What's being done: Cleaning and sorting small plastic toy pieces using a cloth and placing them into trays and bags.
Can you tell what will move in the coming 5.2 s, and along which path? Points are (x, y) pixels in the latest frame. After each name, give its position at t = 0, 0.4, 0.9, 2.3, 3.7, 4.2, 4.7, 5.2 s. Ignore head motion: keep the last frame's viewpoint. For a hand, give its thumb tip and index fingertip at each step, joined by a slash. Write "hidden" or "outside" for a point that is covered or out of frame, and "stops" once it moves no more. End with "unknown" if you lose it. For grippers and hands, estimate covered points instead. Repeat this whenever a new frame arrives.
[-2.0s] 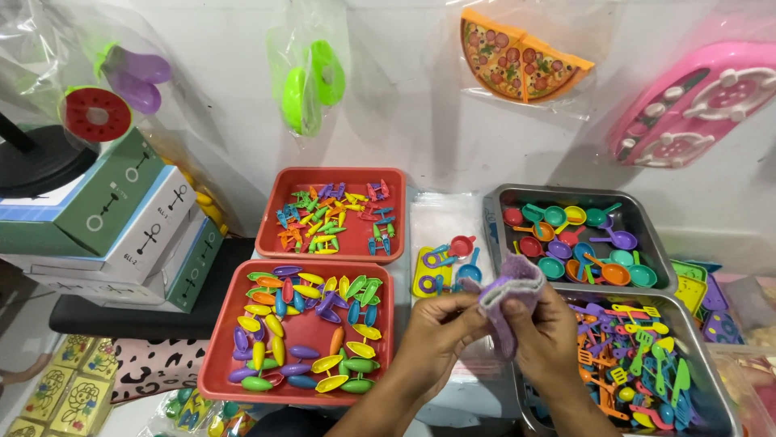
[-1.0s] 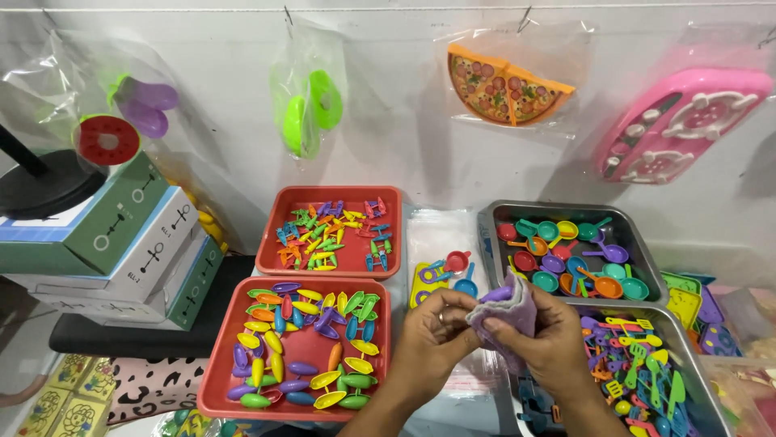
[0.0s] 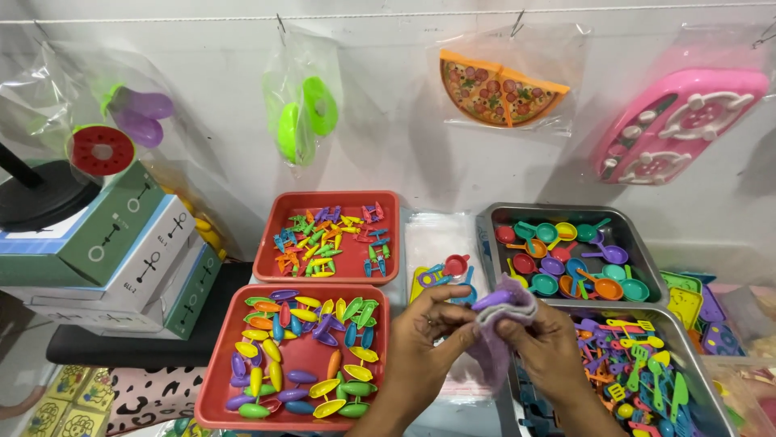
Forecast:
purple cleaning cloth: (500, 328) (493, 335) (490, 335) (516, 295) (509, 226) (481, 230) stops
small purple toy piece: (492, 300) (497, 302) (491, 301) (461, 293) (448, 300) stops
clear plastic bag: (439, 255) (439, 255) (439, 255) (439, 255) (439, 255) (439, 255) (430, 343) (444, 340)
left hand: (479, 333)/(470, 293) (476, 330)/(470, 295) (474, 331)/(468, 295) (444, 300)/(442, 293) (436, 344)/(440, 335) (427, 334)/(421, 305) (422, 337)/(422, 306) (423, 344)/(440, 323)
right hand: (500, 324)/(492, 314) (483, 336)/(484, 308) (498, 326)/(490, 319) (554, 290)/(534, 270) (543, 222)/(548, 205) (454, 335)/(452, 323) (461, 365)/(460, 351) (460, 348)/(459, 347)

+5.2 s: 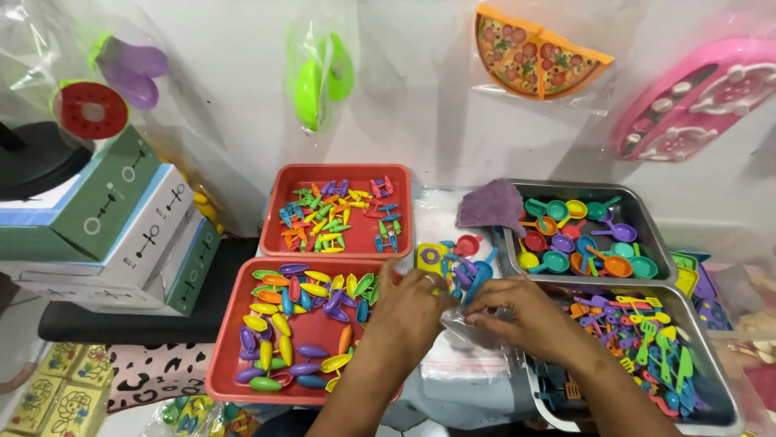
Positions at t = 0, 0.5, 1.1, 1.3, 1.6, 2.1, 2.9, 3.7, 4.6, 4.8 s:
yellow toy stove: (432, 261) (432, 261) (432, 261) (432, 261) (432, 261) (432, 261) (423, 261) (607, 203) (531, 257) (524, 261)
clear plastic bag: (467, 313) (476, 319) (372, 364) (362, 371) (437, 280) (472, 302) (384, 236) (455, 305) (505, 323) (502, 323)
left hand: (433, 318)/(450, 297) (447, 321)/(464, 313) (371, 313)/(383, 320) (383, 312)/(396, 322) (330, 247)/(422, 220) (451, 277)/(454, 264) (382, 245)/(393, 234) (444, 274)/(453, 265) (494, 318)/(496, 307) (494, 312)/(497, 303)
right hand: (471, 322)/(469, 321) (467, 303)/(462, 289) (464, 275)/(451, 248) (439, 358)/(419, 317) (465, 308)/(461, 304) (483, 294)/(527, 239) (431, 299)/(432, 227) (607, 225)/(593, 189) (544, 275)/(551, 242) (541, 276)/(548, 231)

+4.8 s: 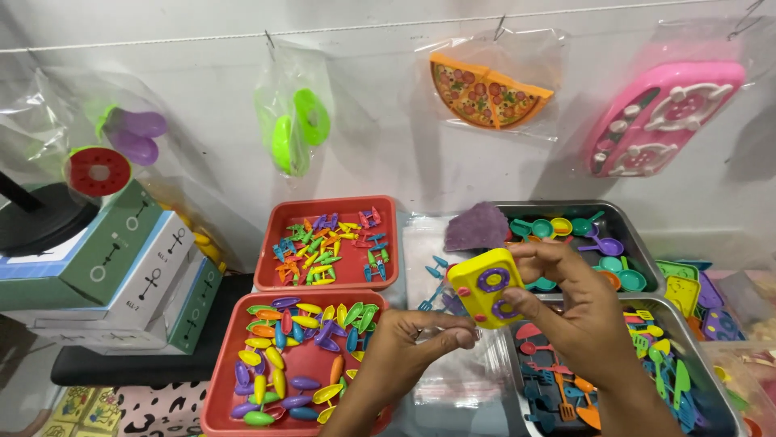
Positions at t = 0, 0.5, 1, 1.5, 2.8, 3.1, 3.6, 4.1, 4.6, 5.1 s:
yellow toy stove: (489, 288) (484, 296) (478, 306) (473, 314) (462, 337) (458, 332) (468, 329) (474, 343) (464, 339) (462, 336)
clear plastic bag: (458, 352) (457, 350) (459, 348) (461, 344) (463, 320) (464, 306) (468, 314) (474, 325) (472, 305) (464, 303)
left hand: (468, 339)/(473, 329) (467, 337)/(472, 325) (468, 338)/(475, 331) (469, 339)/(475, 333) (457, 330)/(460, 335) (455, 329)/(462, 330) (469, 370)/(476, 341) (471, 368)/(480, 338) (452, 330)/(469, 316) (446, 326)/(460, 315)
right hand: (509, 300)/(512, 257) (504, 298)/(501, 265) (495, 301)/(489, 275) (490, 311)/(484, 291) (465, 344)/(447, 314) (477, 331)/(475, 258) (500, 318)/(503, 307) (498, 323)/(507, 312) (495, 314)/(496, 281) (484, 314)/(478, 288)

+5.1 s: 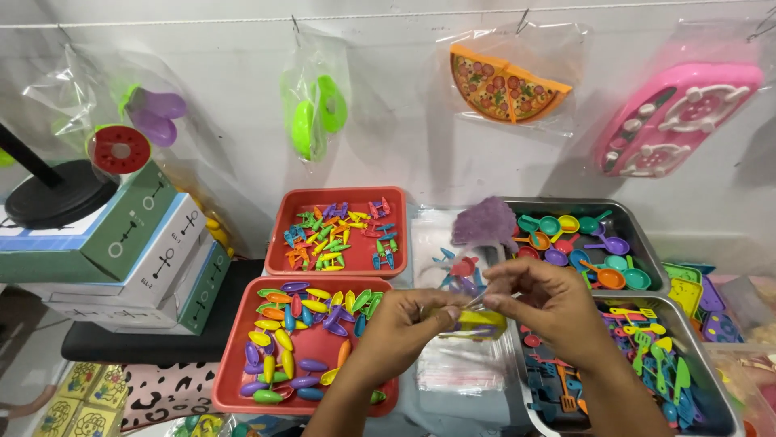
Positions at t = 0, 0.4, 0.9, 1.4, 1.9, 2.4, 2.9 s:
yellow toy stove: (475, 323) (462, 328) (481, 298) (479, 316) (470, 302) (452, 316) (441, 323)
clear plastic bag: (473, 296) (471, 292) (482, 252) (479, 266) (474, 255) (464, 278) (452, 276)
left hand: (455, 318)/(469, 308) (450, 307)/(457, 286) (447, 305)/(460, 295) (448, 300)/(465, 298) (445, 295)/(455, 283) (437, 289)/(452, 278) (410, 276)/(436, 266)
right hand: (492, 307)/(487, 282) (485, 323)/(479, 285) (509, 291)/(499, 277) (507, 301)/(490, 295) (505, 284)/(504, 274) (493, 310)/(490, 294) (475, 323)/(463, 310)

